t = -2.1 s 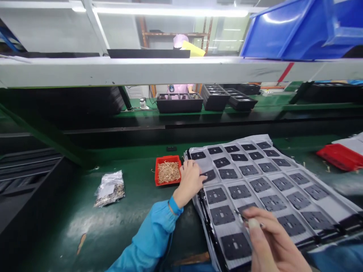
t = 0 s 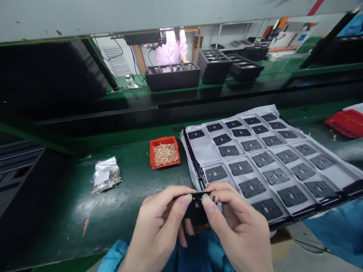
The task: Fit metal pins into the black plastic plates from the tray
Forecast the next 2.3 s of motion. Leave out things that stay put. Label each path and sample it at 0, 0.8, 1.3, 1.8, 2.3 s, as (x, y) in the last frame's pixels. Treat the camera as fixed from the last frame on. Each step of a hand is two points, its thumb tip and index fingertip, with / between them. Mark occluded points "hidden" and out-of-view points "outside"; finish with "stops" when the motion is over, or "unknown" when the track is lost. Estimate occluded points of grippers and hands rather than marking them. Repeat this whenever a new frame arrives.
black plastic plate: (197, 206) (197, 212) (192, 207) (182, 223) (189, 214)
thin metal pin: (204, 196) (200, 203) hidden hidden hidden
left hand: (190, 194)/(197, 195) (189, 199)/(196, 211) (178, 189)/(177, 209) (195, 207)/(179, 220) (176, 199)/(184, 213)
right hand: (206, 199)/(208, 209) (207, 205)/(207, 214) (212, 200)/(213, 194) (199, 230)/(195, 246) (205, 207)/(200, 205)

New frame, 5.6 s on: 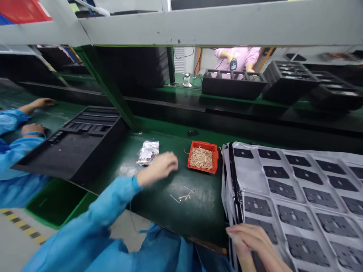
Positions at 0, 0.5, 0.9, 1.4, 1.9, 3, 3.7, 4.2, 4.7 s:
black plastic plate: (257, 206) (257, 206) (257, 206) (257, 206) (257, 206) (257, 206) (241, 214) (235, 217) (233, 221)
thin metal pin: hidden (189, 209) (191, 213) (188, 198) (139, 176) outside (268, 223) (260, 220) (262, 223)
left hand: (184, 164)/(182, 160) (185, 198)/(191, 202) (195, 201)/(199, 203) (189, 198)/(188, 202) (145, 174)/(148, 178) (268, 214)/(252, 200) (249, 218)/(252, 218) (238, 219)/(247, 224) (236, 222)/(248, 226)

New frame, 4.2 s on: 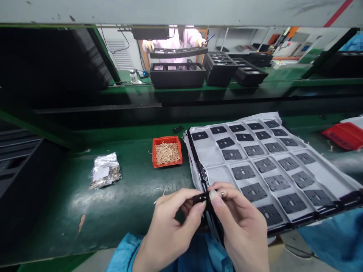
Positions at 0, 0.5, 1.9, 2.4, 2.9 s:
black plastic plate: (203, 199) (202, 203) (199, 211) (188, 212) (191, 208)
left hand: (200, 202)/(207, 203) (199, 207)/(207, 205) (193, 191)/(190, 209) (204, 205)/(192, 216) (177, 203)/(188, 216)
right hand: (214, 195)/(215, 201) (215, 197)/(216, 204) (222, 207)/(223, 198) (210, 224)/(209, 233) (208, 210)/(201, 206)

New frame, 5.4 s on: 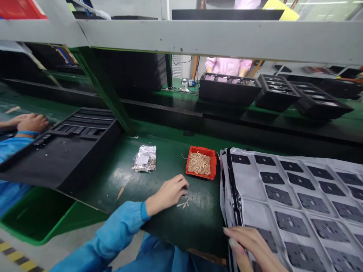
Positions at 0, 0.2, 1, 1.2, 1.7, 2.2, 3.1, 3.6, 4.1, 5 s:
black plastic plate: (264, 239) (264, 239) (264, 239) (264, 239) (264, 239) (264, 239) (264, 239) (264, 239) (264, 239) (230, 234)
thin metal pin: hidden hidden (187, 209) (189, 211) (184, 213) (184, 218) (141, 176) (185, 220) (207, 226) (251, 240)
left hand: (185, 189)/(185, 184) (188, 196)/(186, 191) (189, 198)/(191, 202) (192, 203)/(193, 205) (191, 226)/(187, 218) (193, 225)/(187, 225) (130, 173)/(147, 155) (173, 229)/(188, 160) (263, 247)/(258, 233) (243, 242)/(241, 241)

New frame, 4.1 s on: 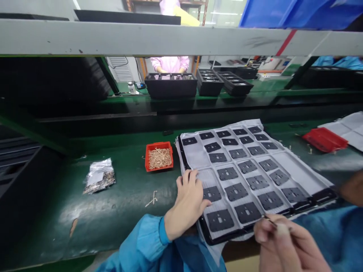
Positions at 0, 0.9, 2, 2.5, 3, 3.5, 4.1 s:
black plastic plate: (212, 194) (184, 206) (186, 211) (186, 212) (184, 211) (174, 221) (178, 219)
thin metal pin: (155, 210) (191, 201) (186, 202) (187, 203) (183, 203) (174, 216) hidden
left hand: (212, 202)/(204, 193) (187, 206)/(189, 207) (177, 203)/(184, 201) (174, 202)/(182, 203) (170, 194)/(180, 207) (188, 215)/(172, 218) (163, 206)/(172, 219)

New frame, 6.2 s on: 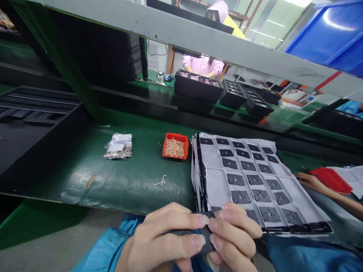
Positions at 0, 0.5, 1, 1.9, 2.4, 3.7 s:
black plastic plate: (200, 234) (159, 116) hidden hidden hidden hidden
thin metal pin: hidden hidden hidden (156, 182) (155, 182) (85, 154)
left hand: (191, 255)/(201, 242) (165, 124)/(161, 128) (160, 156)/(159, 153) (160, 177)/(158, 181) (157, 178)/(152, 182) (76, 153)/(87, 135)

